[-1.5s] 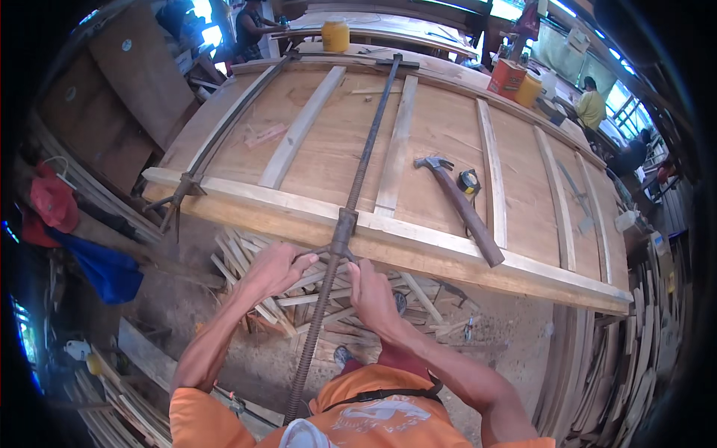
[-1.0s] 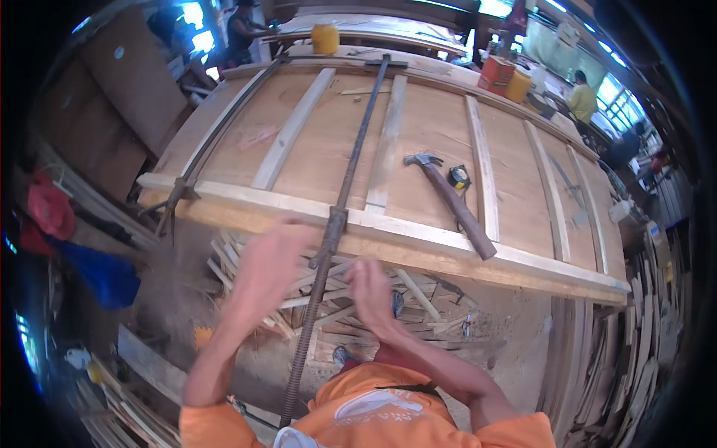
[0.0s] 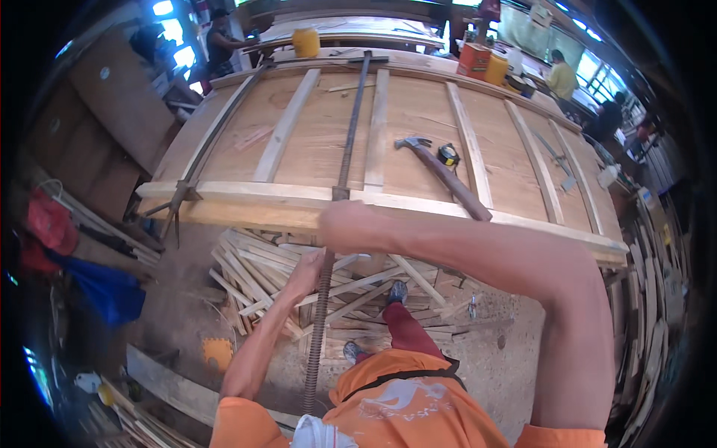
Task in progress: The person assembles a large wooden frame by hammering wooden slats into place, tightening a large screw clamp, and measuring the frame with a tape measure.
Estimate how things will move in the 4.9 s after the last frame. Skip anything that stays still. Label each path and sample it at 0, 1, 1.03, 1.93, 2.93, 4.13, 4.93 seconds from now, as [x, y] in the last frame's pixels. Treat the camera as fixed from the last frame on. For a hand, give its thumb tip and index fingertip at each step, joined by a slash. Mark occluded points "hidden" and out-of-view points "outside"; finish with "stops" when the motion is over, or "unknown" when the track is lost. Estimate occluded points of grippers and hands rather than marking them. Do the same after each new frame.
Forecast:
left hand: [326, 248]/[324, 264] [321, 245]/[341, 255] [321, 244]/[341, 252] [321, 252]/[325, 252] [268, 212]/[267, 212] [316, 283]/[309, 258] [313, 294]/[290, 273]
right hand: [334, 239]/[338, 235] [281, 237]/[307, 228] [274, 245]/[304, 239] [320, 244]/[327, 240] [382, 253]/[377, 253] [454, 135]/[469, 124] [455, 137]/[464, 120]

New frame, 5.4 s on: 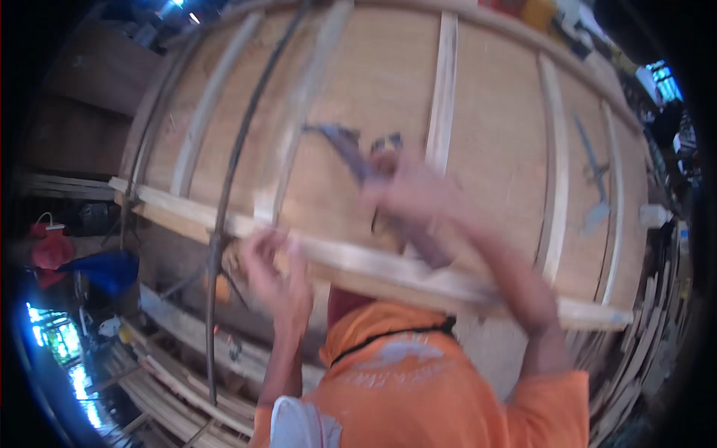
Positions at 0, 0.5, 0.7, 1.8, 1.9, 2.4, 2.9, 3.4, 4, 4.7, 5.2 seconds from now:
claw hammer with wooden handle: [379, 190] [518, 100] [468, 55] [453, 57] [453, 55] [536, 154] [531, 172] [534, 170] [526, 310] [471, 317] [453, 329]
left hand: [296, 238]/[270, 221] [435, 127]/[420, 109] [471, 103]/[440, 86] [482, 122]/[470, 84] [479, 119]/[462, 76] [466, 117]/[445, 73] [467, 117]/[449, 76] [466, 120]/[451, 79] [479, 109]/[450, 79] [473, 108]/[448, 75] [467, 109]/[444, 75]
right hand: [368, 193]/[375, 158] [493, 93]/[499, 71] [477, 85]/[477, 43] [446, 66]/[451, 47] [456, 65]/[463, 52] [536, 158]/[536, 152] [527, 168]/[538, 169] [527, 160]/[539, 157] [518, 332]/[536, 319] [442, 328]/[480, 314] [428, 336]/[463, 328]

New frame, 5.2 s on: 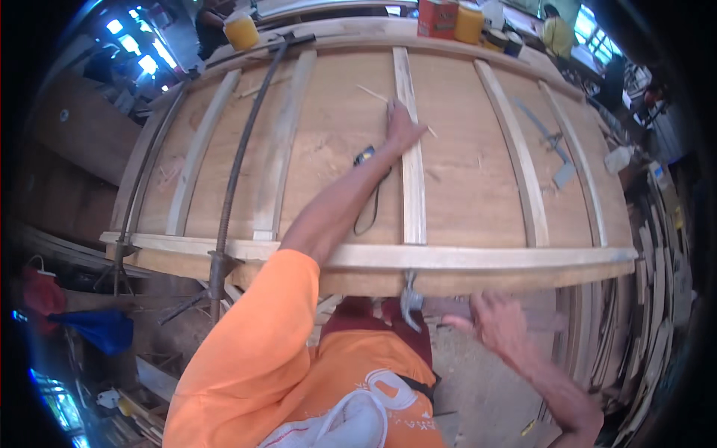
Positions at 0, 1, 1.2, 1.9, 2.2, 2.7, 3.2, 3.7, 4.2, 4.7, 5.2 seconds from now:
claw hammer with wooden handle: [470, 310] [482, 34] [459, 19] [451, 28] [462, 12] [443, 29] [478, 103] [484, 114] [479, 111] [484, 122] [512, 147]
thin wooden stick: [389, 102] [389, 102] [389, 102] [389, 102] [389, 102] [389, 102] [389, 102] [332, 121] hidden hidden hidden
left hand: [425, 122]/[400, 99] [424, 127]/[401, 96] [423, 130]/[398, 98] [424, 132]/[400, 98] [420, 133]/[397, 98] [422, 130]/[399, 97] [422, 130]/[397, 98] [359, 125]/[339, 103] [169, 296]/[133, 296] [268, 293]/[240, 290] [334, 249]/[280, 272]
right hand: [447, 323]/[480, 307] [472, 34]/[477, 32] [446, 18]/[448, 16] [447, 28]/[442, 28] [443, 17]/[441, 17] [450, 33]/[450, 31] [475, 103]/[481, 103] [473, 109]/[481, 109] [466, 108]/[474, 105] [474, 112]/[482, 107] [482, 120]/[491, 112]

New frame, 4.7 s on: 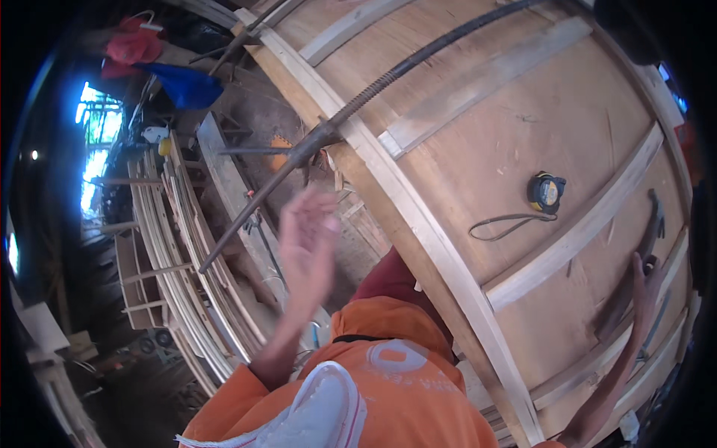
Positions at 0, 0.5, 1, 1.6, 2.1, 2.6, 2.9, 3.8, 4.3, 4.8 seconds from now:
claw hammer with wooden handle: [636, 269] [623, 314] [636, 283] [404, 310] [342, 290] [343, 296] [394, 280] [350, 292] [325, 299] [354, 336]
left hand: [337, 216]/[316, 184] [434, 222]/[372, 189] [431, 217]/[376, 184] [479, 50]/[470, 31] [506, 81]/[492, 63] [505, 78]/[499, 62] [512, 74]/[507, 56] [511, 78]/[507, 57] [512, 75]/[507, 55] [511, 84]/[508, 72]
right hand: [642, 254]/[649, 257] [638, 267]/[648, 269] [640, 258]/[647, 260] [391, 307]/[426, 309] [322, 291]/[352, 285] [333, 282]/[369, 285] [358, 260]/[396, 272] [331, 283]/[370, 293] [325, 295]/[353, 297] [337, 344]/[374, 357]

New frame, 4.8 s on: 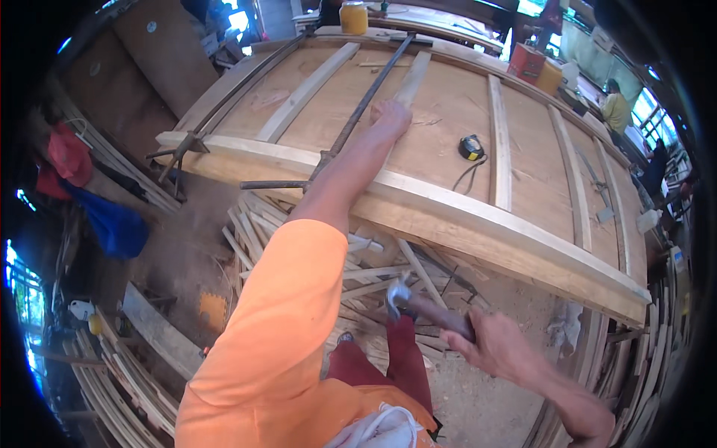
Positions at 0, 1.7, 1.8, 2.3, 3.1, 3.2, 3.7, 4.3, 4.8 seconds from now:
claw hammer with wooden handle: [448, 320] [401, 304] [393, 315] [387, 342] [385, 321] [392, 331] [440, 239] [410, 285] [448, 391]
left hand: [404, 115]/[397, 111] [407, 126]/[390, 118] [408, 126]/[390, 120] [405, 125]/[388, 118] [399, 123]/[380, 117] [404, 120]/[385, 113] [410, 129]/[394, 120] [410, 131]/[396, 122] [401, 130]/[384, 121]
right hand: [444, 335]/[476, 326] [398, 302]/[437, 284] [394, 331]/[429, 302] [389, 343]/[417, 306] [383, 321]/[422, 300] [393, 308]/[427, 285] [400, 303]/[434, 277] [424, 304]/[460, 298] [446, 411]/[458, 414]

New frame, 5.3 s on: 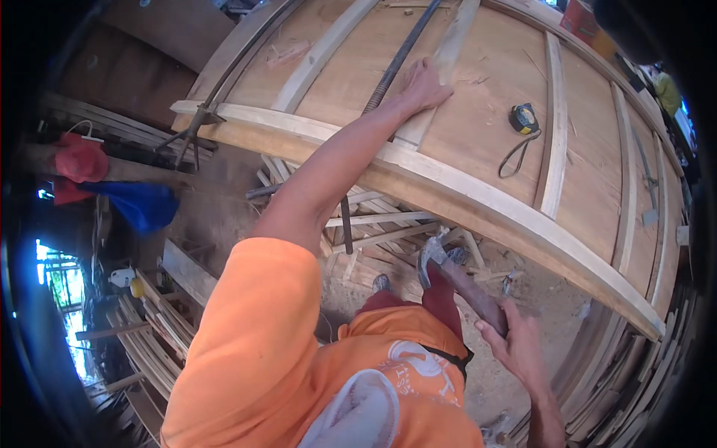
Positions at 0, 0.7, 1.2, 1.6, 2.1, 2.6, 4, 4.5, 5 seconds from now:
claw hammer with wooden handle: [470, 291] [606, 150] [485, 286] [484, 238] [474, 238] [459, 262] [436, 346] [451, 321] [460, 266]
left hand: [452, 88]/[429, 57] [609, 241]/[596, 207] [498, 283]/[503, 283] [485, 231]/[493, 232] [475, 233]/[492, 233] [465, 263]/[478, 259] [428, 354]/[449, 331] [438, 342]/[458, 321] [443, 308]/[460, 293]
right hand: [482, 325]/[499, 306] [617, 209]/[602, 183] [537, 74]/[529, 62] [512, 157]/[500, 150] [487, 81]/[475, 74] [408, 56]/[411, 59] [402, 59]/[401, 59] stops

